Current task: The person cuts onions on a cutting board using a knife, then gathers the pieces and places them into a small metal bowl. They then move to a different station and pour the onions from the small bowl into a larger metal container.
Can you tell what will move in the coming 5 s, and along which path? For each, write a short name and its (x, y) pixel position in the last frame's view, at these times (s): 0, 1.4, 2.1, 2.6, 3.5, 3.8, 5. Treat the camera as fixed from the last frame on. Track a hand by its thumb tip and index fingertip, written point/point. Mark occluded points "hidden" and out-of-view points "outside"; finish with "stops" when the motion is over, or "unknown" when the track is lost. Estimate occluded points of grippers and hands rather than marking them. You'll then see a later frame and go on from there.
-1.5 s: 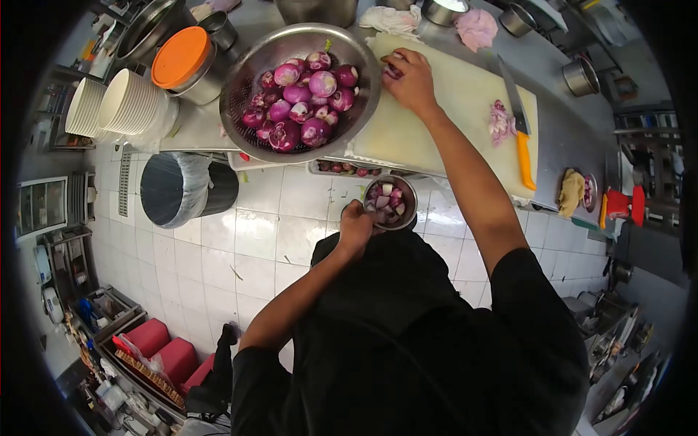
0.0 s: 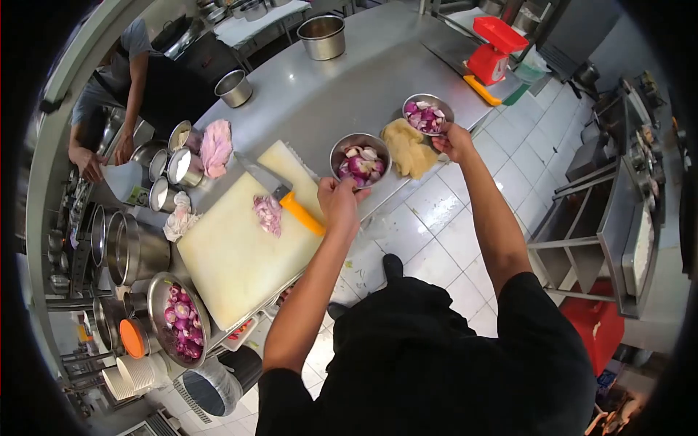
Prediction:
small metal bowl: (360, 160) (363, 105) (360, 90) (346, 99) (414, 88) stops
cylindrical metal container: (428, 116) (368, 152) (368, 152) (368, 152) (356, 136) (458, 83) outside
red onion chunks: (361, 165) (365, 137) (399, 128) (399, 128) (379, 111) (498, 62) hidden
left hand: (351, 179)/(342, 182) (324, 116)/(333, 114) (375, 129)/(375, 110) (379, 120)/(374, 108) (382, 138)/(357, 96) (495, 91)/(476, 46) outside
right hand: (440, 123)/(435, 125) (395, 120)/(392, 89) (395, 97)/(389, 67) (382, 97)/(371, 73) (453, 104)/(451, 112) (536, 133)/(529, 134) (553, 192)/(553, 195)

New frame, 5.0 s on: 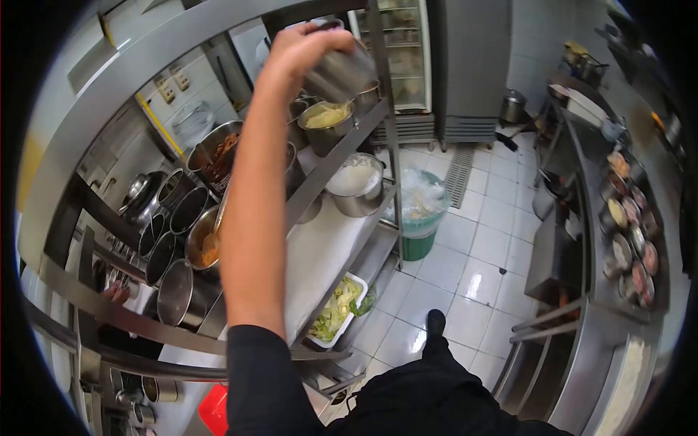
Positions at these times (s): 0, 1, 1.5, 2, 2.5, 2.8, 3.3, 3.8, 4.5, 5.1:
cylindrical metal container: (336, 63) (292, 83) (299, 88) hidden hidden hidden hidden hidden hidden hidden
left hand: (353, 46)/(335, 36) (307, 78)/(281, 79) (320, 61)/(297, 74) (381, 412)/(376, 396) outside outside unknown
right hand: (468, 415)/(469, 417) (472, 253)/(472, 255) (469, 249)/(468, 249) (397, 337)/(399, 336) (368, 428)/(370, 426) outside outside outside outside unknown

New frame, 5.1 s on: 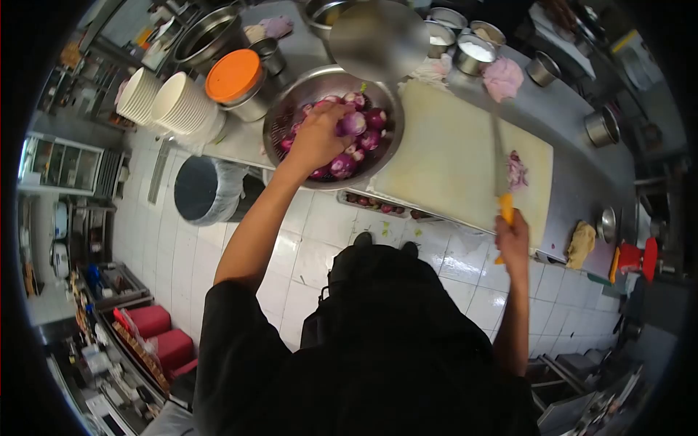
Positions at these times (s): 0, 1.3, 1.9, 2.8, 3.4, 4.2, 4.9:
large knife with orange handle: (503, 183) (473, 181) (459, 173) (455, 168) (507, 209) (494, 208) (494, 202)
peeled red onion: (351, 123) (453, 166) (450, 166) (465, 160) (477, 156) (467, 182) (478, 181)
left hand: (348, 140)/(349, 109) (449, 168)/(450, 157) (447, 167)/(446, 157) (438, 158)/(444, 144) (483, 162)/(481, 143) (466, 187)/(464, 174) (474, 186)/(478, 174)
right hand: (499, 218)/(498, 216) (478, 217)/(486, 208) (464, 214)/(473, 208) (463, 201)/(472, 195) (501, 243)/(505, 242) (496, 241)/(502, 232) (494, 237)/(507, 208)

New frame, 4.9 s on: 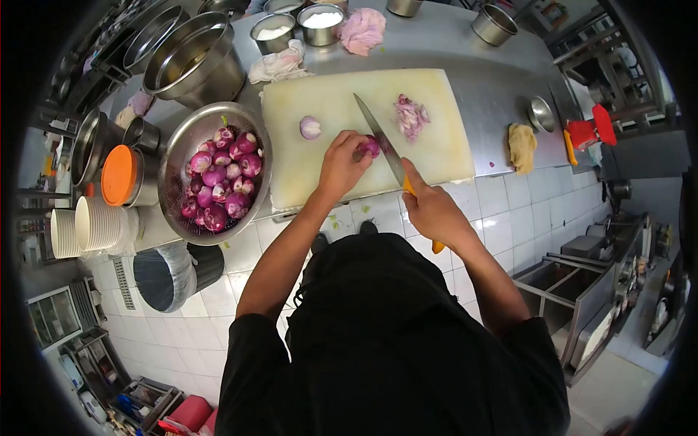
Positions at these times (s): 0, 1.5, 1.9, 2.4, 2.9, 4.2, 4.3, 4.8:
large knife with orange handle: (393, 160) (379, 144) (383, 146) (381, 143) (379, 142) (377, 145) (369, 137) (375, 146)
right hand: (407, 196)/(409, 160) (394, 178)/(390, 140) (401, 178)/(395, 136) (396, 175)/(392, 133) (399, 176)/(391, 131) (392, 179)/(387, 137) (385, 178)/(382, 138) (394, 178)/(386, 134)

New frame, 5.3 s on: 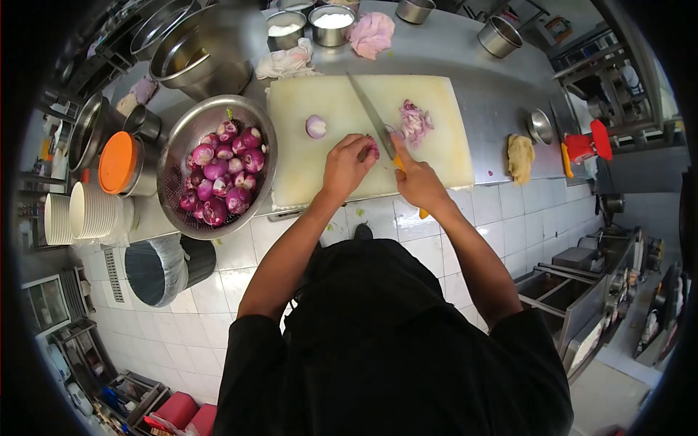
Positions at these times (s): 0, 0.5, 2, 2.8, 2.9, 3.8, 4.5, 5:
large knife with orange handle: (385, 138) (389, 147) (386, 148) (390, 164) (391, 167) (382, 161) (366, 159) (387, 155)
red onion half: (315, 126) (315, 126) (315, 126) (315, 126) (315, 126) (315, 126) (316, 122) (342, 156)
left hand: (371, 154)/(370, 141) (367, 146)/(364, 143) (370, 147)/(373, 148) (370, 148)/(372, 147) (370, 147)/(372, 148) (370, 147)/(372, 147) (321, 121)/(310, 107) (343, 157)/(340, 147)
right hand: (399, 173)/(396, 133) (400, 180)/(399, 139) (398, 182)/(396, 138) (404, 198)/(401, 154) (404, 203)/(402, 159) (393, 201)/(396, 156) (377, 194)/(379, 154) (397, 188)/(399, 153)

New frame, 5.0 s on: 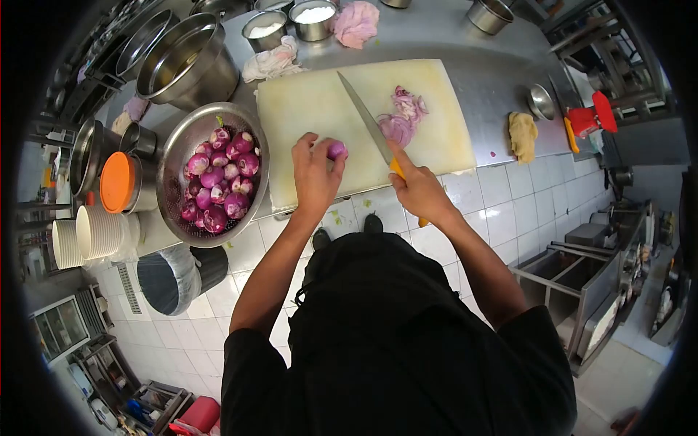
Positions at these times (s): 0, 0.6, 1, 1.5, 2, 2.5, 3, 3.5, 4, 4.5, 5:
large knife with orange handle: (381, 145) (388, 171) (360, 120) (359, 119) (357, 117) (355, 125) (359, 141) (365, 124) (386, 172) (357, 120) (353, 116)
red onion half: (336, 150) (356, 139) stops
left hand: (335, 152)/(330, 142) (358, 145)/(353, 134) (355, 144)/(353, 134) (351, 138)/(350, 133) (350, 139)/(349, 135) (349, 140)/(348, 136) (348, 140)/(348, 136) (352, 136)/(358, 133) (348, 137)/(350, 137) stops
right hand: (394, 178)/(393, 142) (406, 210)/(403, 164) (375, 154)/(372, 112) (374, 150)/(370, 110) (370, 146)/(367, 111) (370, 158)/(366, 120) (375, 182)/(372, 139) (386, 155)/(378, 116) (406, 212)/(401, 164) (368, 153)/(365, 114) (368, 148)/(363, 110)

